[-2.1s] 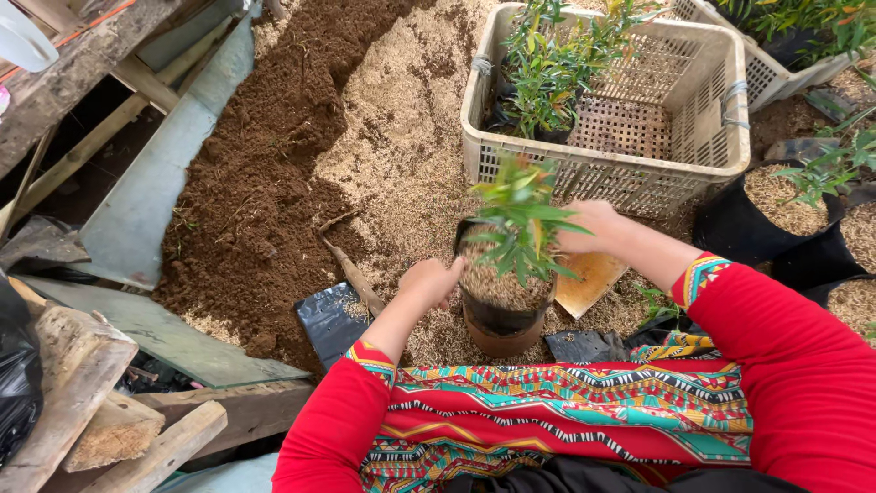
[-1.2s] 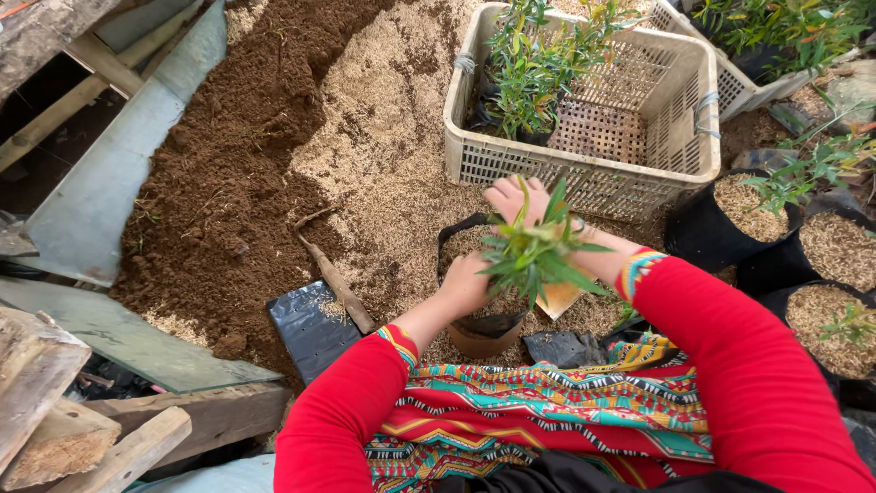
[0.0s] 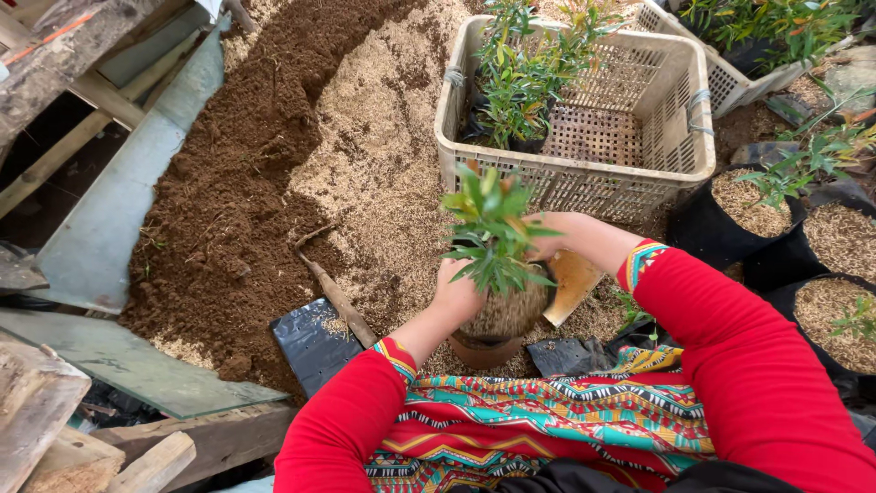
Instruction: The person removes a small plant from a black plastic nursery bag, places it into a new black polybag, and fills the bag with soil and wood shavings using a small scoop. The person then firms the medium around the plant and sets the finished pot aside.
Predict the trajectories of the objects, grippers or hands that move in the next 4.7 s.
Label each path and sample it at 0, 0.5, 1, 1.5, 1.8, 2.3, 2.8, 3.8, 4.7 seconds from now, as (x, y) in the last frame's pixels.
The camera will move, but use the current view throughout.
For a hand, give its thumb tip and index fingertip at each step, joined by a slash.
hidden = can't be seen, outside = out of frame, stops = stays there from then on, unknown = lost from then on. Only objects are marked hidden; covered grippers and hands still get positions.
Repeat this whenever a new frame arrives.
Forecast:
black polybag with leafy seedling: (498, 277) (493, 275) (492, 280) (482, 280) (487, 284) (485, 284) (488, 298) stops
stained orange-white plastic scoop: (572, 285) (572, 285) (572, 285) (572, 285) (572, 285) (572, 285) (572, 285) (524, 239) (603, 300)
left hand: (483, 279)/(488, 274) (485, 280)/(487, 267) (460, 267)/(454, 261) (439, 283)/(430, 291) (430, 291)/(429, 298) (427, 285)/(427, 301) (405, 297)/(411, 300) (444, 271)/(444, 272) (462, 278)/(464, 272)
right hand: (519, 257)/(532, 259) (537, 271)/(564, 279) (529, 270)/(584, 278) (527, 256)/(542, 259) (521, 271)/(535, 276) (524, 267)/(537, 267) (583, 300)/(608, 325) (532, 272)/(527, 228) (588, 262)/(592, 255)

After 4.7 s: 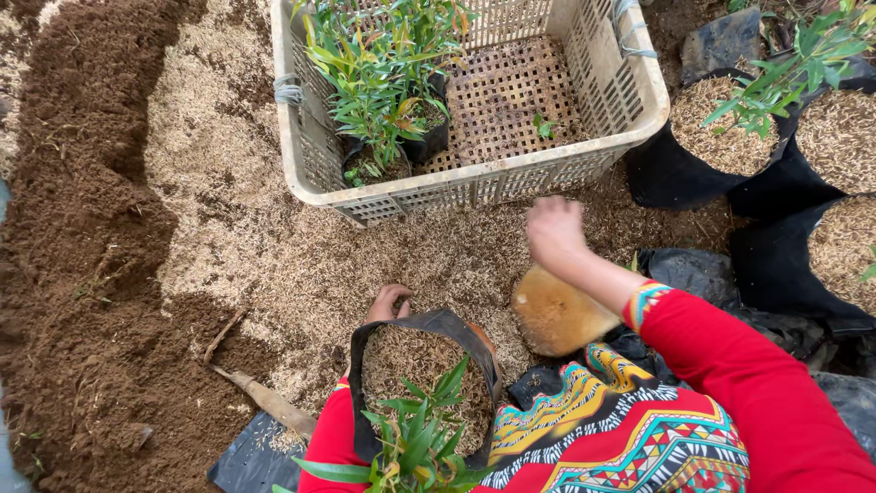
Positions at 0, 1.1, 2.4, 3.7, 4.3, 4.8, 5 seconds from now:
black polybag with leafy seedling: (424, 397) (424, 397) (424, 397) (424, 397) (424, 397) (420, 374) (424, 345)
stained orange-white plastic scoop: (561, 312) (561, 312) (537, 270) (407, 269) (536, 219) (529, 251) (521, 267)
left hand: (410, 302)/(410, 291) (412, 293)/(411, 279) (398, 296)/(390, 280) (369, 257)/(373, 253) (342, 292)/(354, 281) (391, 371)/(394, 335) (432, 326)/(426, 303)
right hand: (541, 241)/(544, 229) (536, 233)/(538, 226) (556, 258)/(563, 230) (416, 254)/(420, 237) (578, 203)/(561, 205) (577, 204)/(550, 204) (561, 215)/(539, 221)

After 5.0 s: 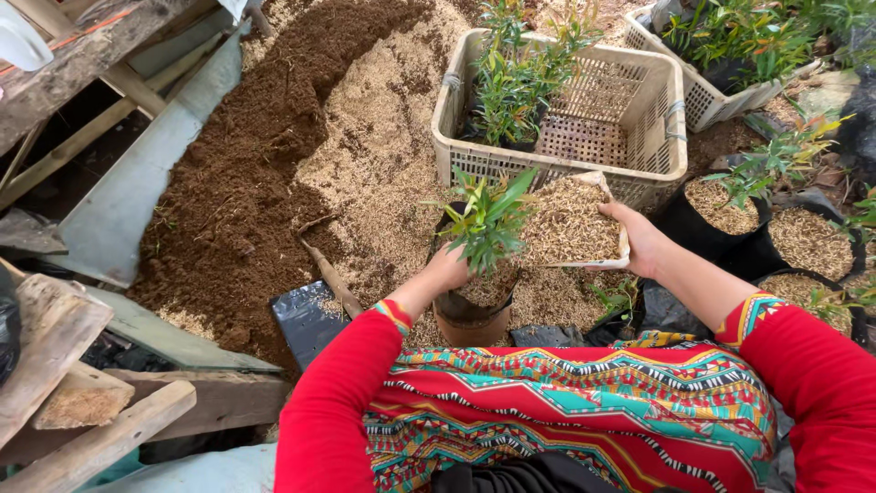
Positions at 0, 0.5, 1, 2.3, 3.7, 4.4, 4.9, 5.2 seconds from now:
stained orange-white plastic scoop: (569, 222) (528, 230) (507, 213) (518, 210) (542, 247) stops
left hand: (483, 264)/(485, 247) (453, 262)/(460, 255) (452, 273)/(453, 268) (473, 262)/(476, 249) (473, 270)/(475, 262) (451, 272)/(463, 267) (455, 284)/(461, 268) (467, 254)/(471, 248)
right hand: (603, 207)/(586, 214) (548, 208)/(547, 211) (519, 194)/(528, 191) (516, 199)/(508, 172) (498, 251)/(494, 248) (498, 269)/(504, 282) (506, 264)/(495, 258) (508, 248)/(495, 247)

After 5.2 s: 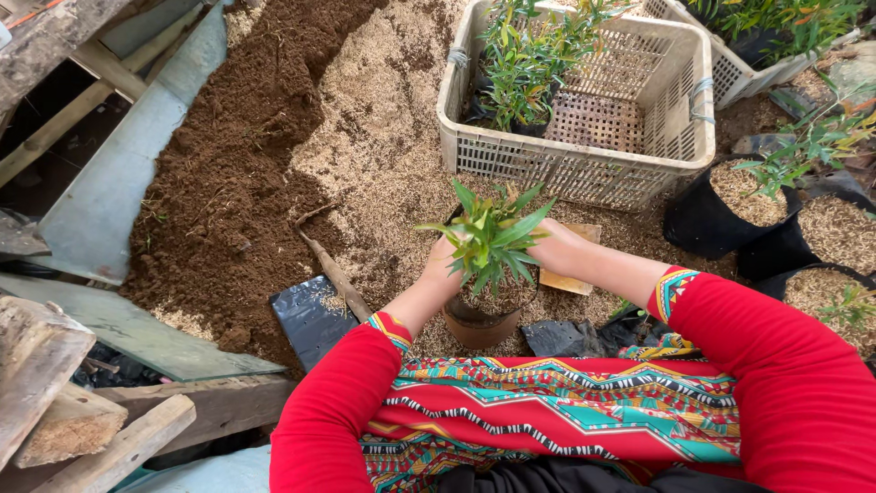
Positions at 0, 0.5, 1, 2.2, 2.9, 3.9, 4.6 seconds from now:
black polybag with leafy seedling: (489, 271) (489, 272) (491, 267) (488, 261) (496, 255) (496, 251) (485, 265)
left hand: (476, 248)/(480, 241) (465, 251)/(471, 246) (488, 315)/(478, 282) (444, 240)/(420, 254) (440, 243)/(431, 254) (468, 253)/(463, 250) (486, 267)/(490, 262)
right hand: (520, 241)/(506, 240) (513, 259)/(502, 251) (523, 304)/(510, 289) (532, 234)/(558, 237) (535, 250)/(559, 264) (525, 245)/(519, 226) (507, 260)/(501, 246)

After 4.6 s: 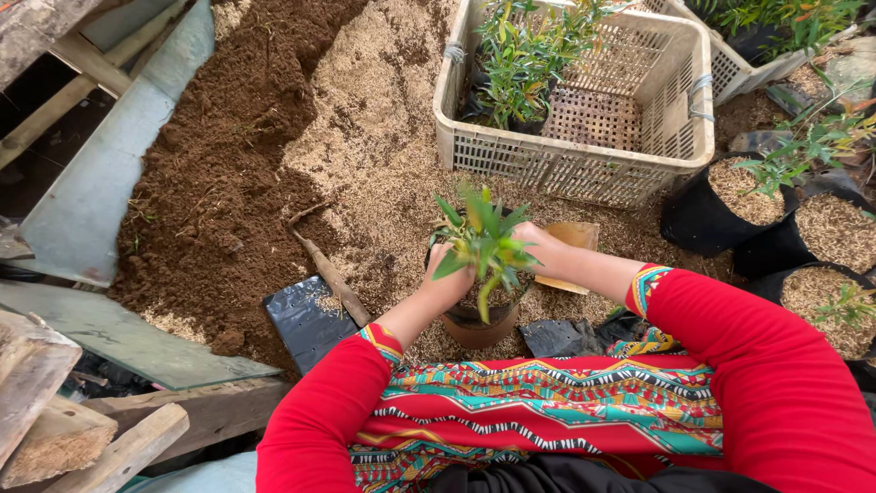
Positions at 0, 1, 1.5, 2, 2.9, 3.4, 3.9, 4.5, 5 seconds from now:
left hand: (482, 267)/(486, 262) (478, 293)/(463, 284) (435, 252)/(427, 259) (429, 268)/(422, 280) (429, 252)/(423, 284) (424, 246)/(420, 265) (422, 244)/(418, 274) (437, 255)/(414, 286) (422, 262)/(417, 273)
right hand: (503, 259)/(497, 244) (534, 270)/(528, 260) (535, 255)/(543, 260) (527, 241)/(534, 240) (521, 253)/(543, 262) (527, 258)/(545, 267) (521, 249)/(546, 258) (525, 245)/(544, 247) (536, 242)/(559, 249)

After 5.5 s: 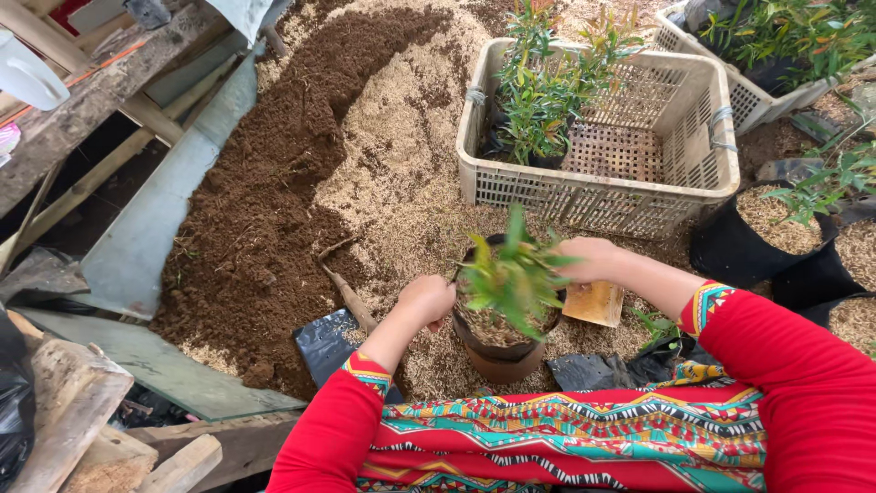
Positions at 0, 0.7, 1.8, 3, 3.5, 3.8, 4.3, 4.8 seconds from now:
stained orange-white plastic scoop: (594, 300) (594, 300) (545, 283) (521, 264) (591, 293) (548, 285) (493, 260) (552, 248)
left hand: (455, 285)/(442, 308) (449, 297)/(444, 314) (459, 304)/(471, 316) (452, 291)/(457, 294) (466, 278)/(451, 269) (465, 274)/(457, 273) (468, 241)/(473, 247) (468, 247)/(477, 241)
right hand: (556, 272)/(558, 272) (552, 290)/(564, 298) (543, 278)/(540, 240) (545, 275)/(519, 241) (599, 290)/(616, 284) (557, 283)/(565, 281) (506, 258)/(505, 263) (572, 235)/(563, 248)

